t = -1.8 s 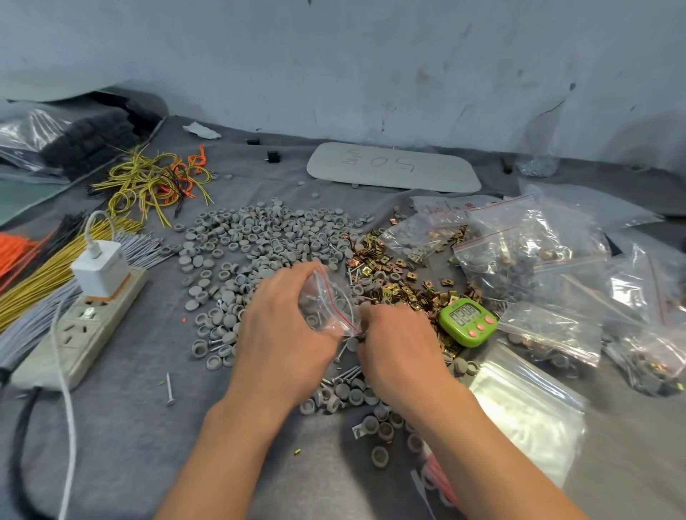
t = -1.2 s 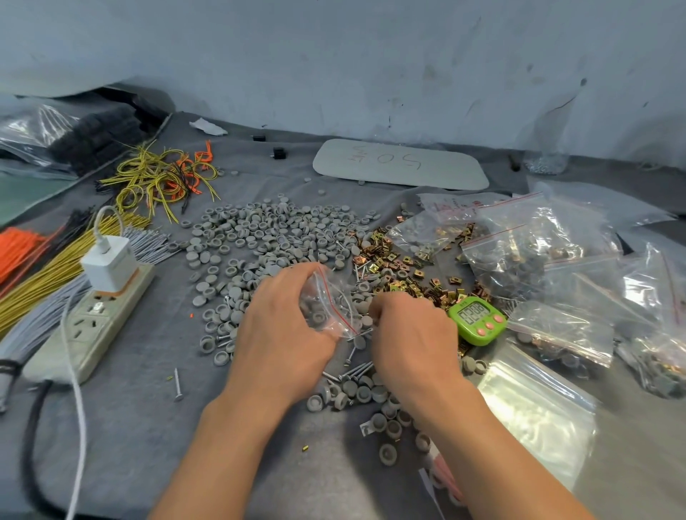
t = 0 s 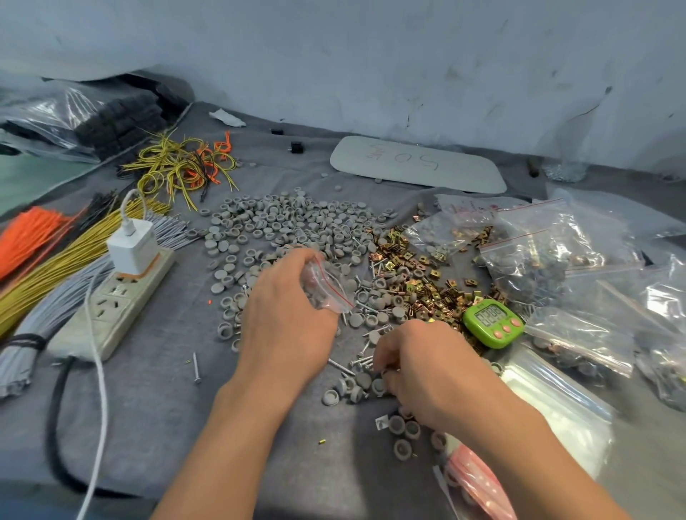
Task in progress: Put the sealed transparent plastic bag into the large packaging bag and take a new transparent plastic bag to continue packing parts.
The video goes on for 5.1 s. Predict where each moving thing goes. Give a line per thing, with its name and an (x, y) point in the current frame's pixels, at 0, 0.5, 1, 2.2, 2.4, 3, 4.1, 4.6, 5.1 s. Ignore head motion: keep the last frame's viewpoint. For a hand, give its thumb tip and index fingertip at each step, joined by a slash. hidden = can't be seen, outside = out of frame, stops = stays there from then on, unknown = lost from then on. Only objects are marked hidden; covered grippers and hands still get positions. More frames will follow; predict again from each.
small clear zip bag with red seal: (326, 286) (339, 294) (358, 300) (329, 291) (349, 307) (353, 306) (351, 308) (319, 273) (346, 307)
silver screw: hidden hidden hidden hidden (386, 289) (385, 318) hidden hidden hidden
left hand: (330, 299)/(322, 258) (345, 307)/(338, 263) (386, 318)/(380, 275) (334, 304)/(328, 256) (352, 325)/(352, 268) (359, 323)/(362, 283) (374, 332)/(376, 286) (332, 289)/(319, 240) (351, 328)/(352, 274)
right hand: (395, 374)/(375, 369) (406, 335)/(392, 335) (370, 280)/(358, 275) (387, 357)/(364, 351) (384, 299)/(381, 300) (392, 313)/(377, 316) (361, 299)/(348, 293) (390, 356)/(376, 354) (366, 289)/(364, 290)

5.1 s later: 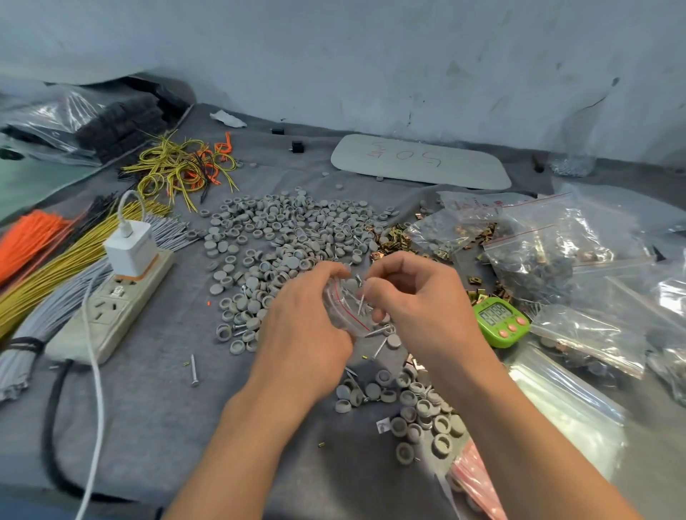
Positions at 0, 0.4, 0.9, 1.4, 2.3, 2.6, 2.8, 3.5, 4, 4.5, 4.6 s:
small clear zip bag with red seal: (346, 307) (328, 291) (306, 281) (341, 319) (298, 286) (300, 288) (303, 292) (316, 300) (307, 299) (278, 286) (273, 284)
left hand: (352, 328)/(352, 273) (339, 300)/(333, 262) (311, 292)/(301, 244) (347, 332)/(359, 273) (311, 292)/(283, 230) (312, 295)/(287, 233) (314, 298)/(289, 234) (316, 315)/(299, 246) (311, 309)/(301, 295) (285, 288)/(275, 274) (281, 290)/(270, 271)
right hand: (365, 288)/(363, 289) (372, 273)/(362, 280) (334, 357)/(332, 346) (344, 300)/(328, 295) (355, 371)/(349, 370) (362, 376)/(345, 379) (370, 373)/(354, 373) (414, 367)/(393, 363) (401, 377)/(391, 373) (383, 332)/(359, 291) (382, 329)/(352, 306)

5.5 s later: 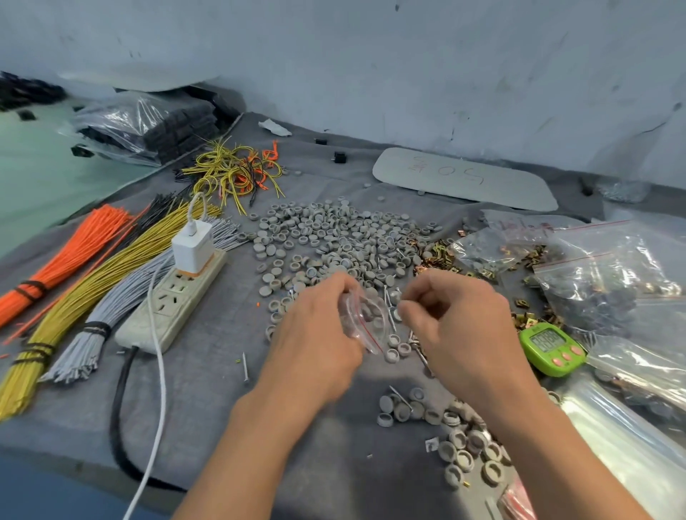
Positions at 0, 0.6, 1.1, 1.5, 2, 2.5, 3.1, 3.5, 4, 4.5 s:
small clear zip bag with red seal: (363, 319) (313, 275) (322, 280) (370, 317) (424, 288) (411, 294) (393, 298) (410, 307) (412, 310) (418, 314)
square brass clip: hidden hidden hidden hidden hidden hidden hidden hidden (453, 341) (452, 308)
left hand: (354, 337)/(361, 301) (344, 293)/(326, 262) (347, 307)/(334, 277) (409, 345)/(390, 306) (417, 347)/(410, 290) (426, 349)/(424, 287) (432, 333)/(392, 259) (445, 332)/(412, 263) (435, 331)/(406, 262) (439, 339)/(414, 267)
right hand: (398, 302)/(398, 311) (384, 374)/(406, 387) (414, 374)/(402, 372) (374, 311)/(364, 314) (432, 264)/(421, 270) (418, 283)/(396, 286) (476, 336)/(452, 320) (462, 336)/(460, 335) (481, 350)/(461, 346) (457, 313)/(450, 299)

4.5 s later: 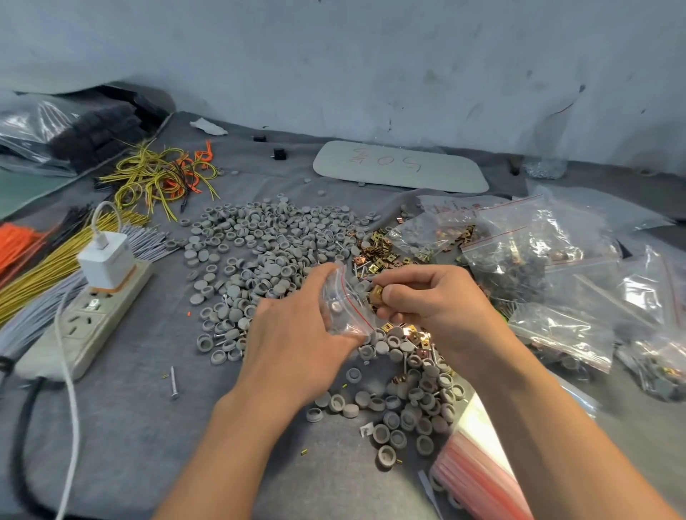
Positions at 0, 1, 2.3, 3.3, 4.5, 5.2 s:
small clear zip bag with red seal: (346, 305) (327, 289) (345, 300) (348, 310) (333, 286) (361, 309)
left hand: (368, 327)/(338, 259) (349, 312)/(332, 267) (359, 323)/(339, 265) (363, 333)/(353, 291) (358, 311)/(343, 264) (372, 338)/(372, 280)
right hand: (382, 300)/(373, 287) (401, 329)/(370, 323) (392, 294)/(388, 289) (358, 291)/(355, 274) (400, 287)/(395, 284) (372, 304)/(370, 301)

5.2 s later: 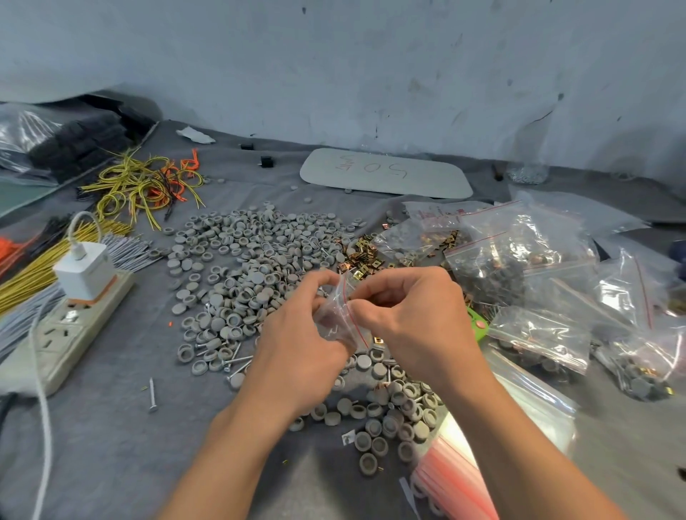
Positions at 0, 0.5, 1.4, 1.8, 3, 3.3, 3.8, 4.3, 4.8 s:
small clear zip bag with red seal: (342, 316) (341, 314) (343, 310) (309, 287) (317, 296) (314, 294) (313, 294) (332, 306) (310, 295)
square brass clip: hidden hidden hidden hidden hidden hidden (391, 335) (346, 283) hidden
left hand: (353, 345)/(352, 287) (343, 343)/(347, 284) (355, 334)/(345, 282) (338, 311)/(319, 262) (335, 312)/(324, 268) (336, 304)/(324, 272) (336, 305)/(322, 273) (344, 329)/(335, 279) (332, 322)/(320, 268)
right hand: (352, 311)/(349, 308) (367, 300)/(352, 285) (366, 275)/(367, 267) (397, 335)/(369, 337) (403, 290)/(393, 291) (398, 335)/(398, 338) (405, 327)/(401, 328) (347, 293)/(344, 276) (304, 319)/(305, 301)

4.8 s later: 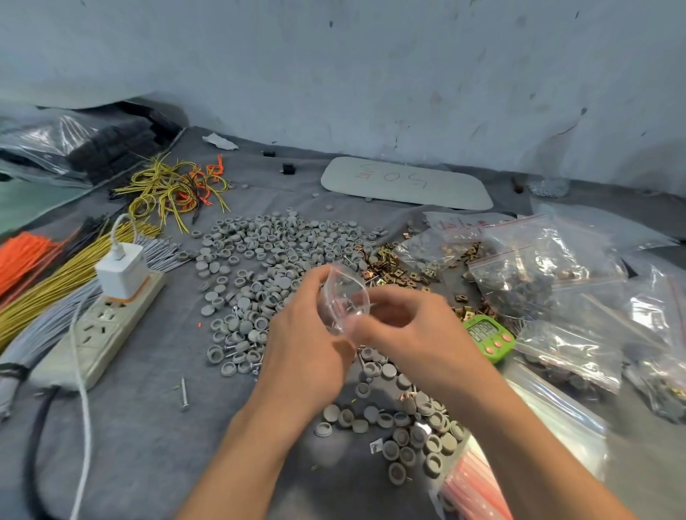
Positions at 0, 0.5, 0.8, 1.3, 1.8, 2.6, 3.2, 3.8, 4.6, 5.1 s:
small clear zip bag with red seal: (344, 302) (357, 333) (355, 330) (351, 332) (352, 333) (352, 343) (351, 338) (351, 343) (355, 327) (483, 264)
left hand: (362, 329)/(353, 276) (354, 301)/(357, 284) (334, 282)/(338, 283) (323, 286)/(326, 294) (315, 286)/(320, 291) (354, 311)/(350, 305) (341, 300)/(346, 302) (350, 301)/(355, 303) (317, 270)/(345, 281) (448, 349)/(453, 318)
right hand: (341, 326)/(339, 308) (397, 290)/(398, 262) (385, 296)/(388, 288) (383, 296)/(385, 303) (382, 301)/(383, 308) (359, 303)/(356, 307) (365, 304)/(362, 306) (352, 307)/(347, 306) (361, 303)/(349, 305) (449, 317)/(445, 319)

